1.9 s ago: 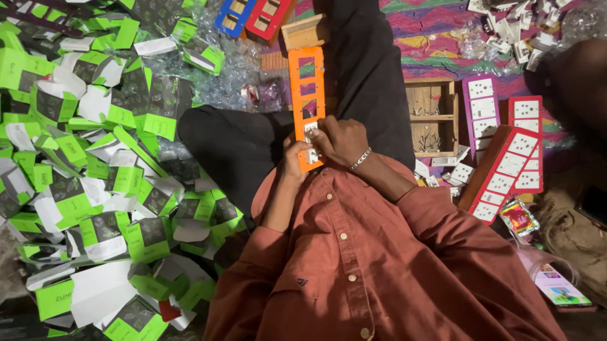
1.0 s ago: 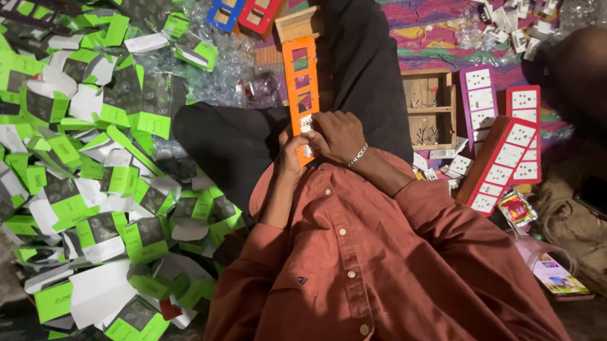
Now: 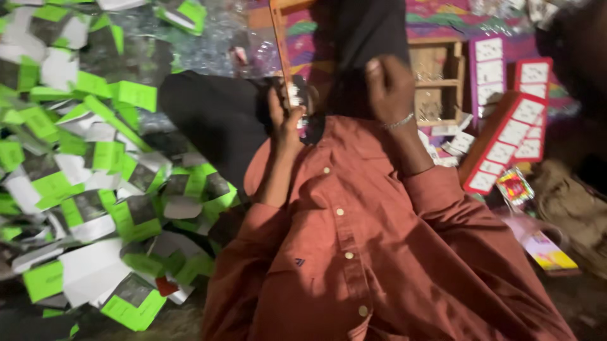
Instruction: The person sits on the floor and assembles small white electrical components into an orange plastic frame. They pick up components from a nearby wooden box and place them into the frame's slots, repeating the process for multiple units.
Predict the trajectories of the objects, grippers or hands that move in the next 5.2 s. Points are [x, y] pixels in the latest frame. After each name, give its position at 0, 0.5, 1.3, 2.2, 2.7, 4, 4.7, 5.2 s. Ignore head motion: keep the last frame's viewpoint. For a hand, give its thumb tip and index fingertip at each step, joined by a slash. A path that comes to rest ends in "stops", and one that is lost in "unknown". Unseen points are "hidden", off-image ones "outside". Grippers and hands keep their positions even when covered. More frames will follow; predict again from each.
orange plastic switch frame: [285, 64] [332, 66] [358, 79] [357, 80] [338, 72] [315, 68] [308, 70] [314, 68]
left hand: [301, 108]/[286, 82] [329, 118]/[310, 87] [333, 120]/[323, 94] [336, 129]/[330, 98] [327, 120]/[323, 102] [304, 102]/[304, 83] [297, 105]/[297, 89] [302, 102]/[303, 86]
right hand: [376, 67]/[376, 71] [417, 102]/[424, 96] [387, 105]/[387, 103] [347, 127]/[346, 119] [413, 53]/[423, 56] [436, 36]/[436, 32] [409, 47]/[415, 48] [406, 57]/[412, 58]

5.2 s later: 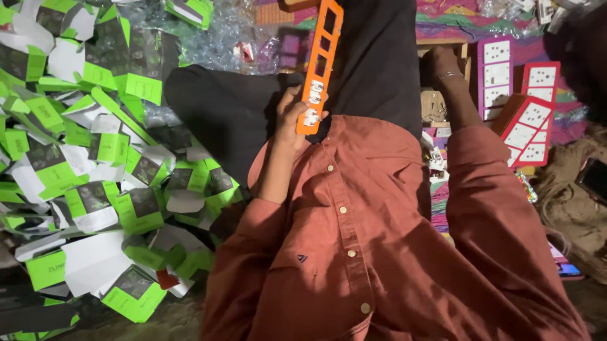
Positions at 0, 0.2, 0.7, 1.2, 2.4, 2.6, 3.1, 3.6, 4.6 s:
orange plastic switch frame: [320, 66] [322, 65] [331, 72] stops
right hand: [413, 57]/[418, 59] [431, 36]/[431, 35] [327, 84]/[325, 81] [325, 87]/[325, 83] [317, 89]/[321, 85] [320, 92]/[322, 87] [335, 76]/[334, 75] [321, 91]/[323, 86] [318, 89]/[321, 84]

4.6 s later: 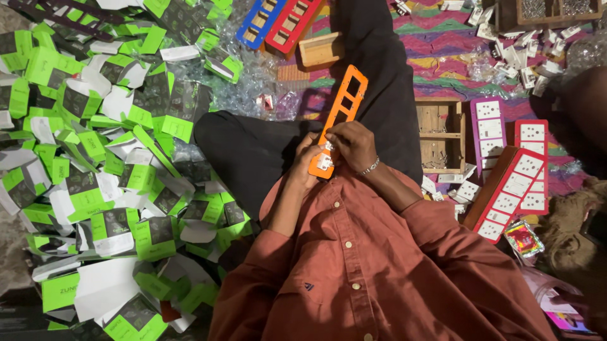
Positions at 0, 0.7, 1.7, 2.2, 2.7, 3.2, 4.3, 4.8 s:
orange plastic switch frame: [339, 120] [337, 118] [340, 117] [339, 116] [327, 107] [298, 107] [305, 108] [307, 109]
left hand: [322, 146]/[323, 139] [321, 145]/[321, 138] [322, 146]/[324, 139] [322, 146]/[322, 138] [309, 136]/[324, 121] [290, 133]/[292, 125] [292, 133]/[296, 124] [293, 134]/[298, 125]
right hand: [328, 135]/[331, 131] [332, 137]/[331, 132] [333, 137]/[333, 130] [331, 140]/[335, 127] [362, 115]/[353, 114] [437, 105]/[429, 106] [426, 105]/[436, 109] [428, 111]/[433, 113]

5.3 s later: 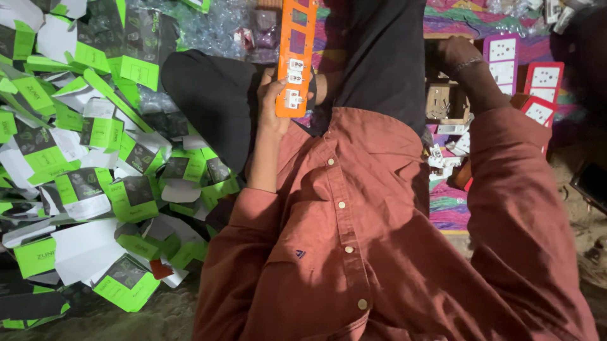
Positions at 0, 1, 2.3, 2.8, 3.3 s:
orange plastic switch frame: [297, 47] [312, 45] [316, 47] [316, 50] [320, 50]
left hand: [283, 78]/[287, 68] [295, 83]/[295, 75] [301, 86]/[301, 76] stops
right hand: [434, 55]/[438, 54] [307, 72]/[311, 68] [310, 72]/[314, 66] [311, 73]/[316, 68] [318, 59]/[318, 61]

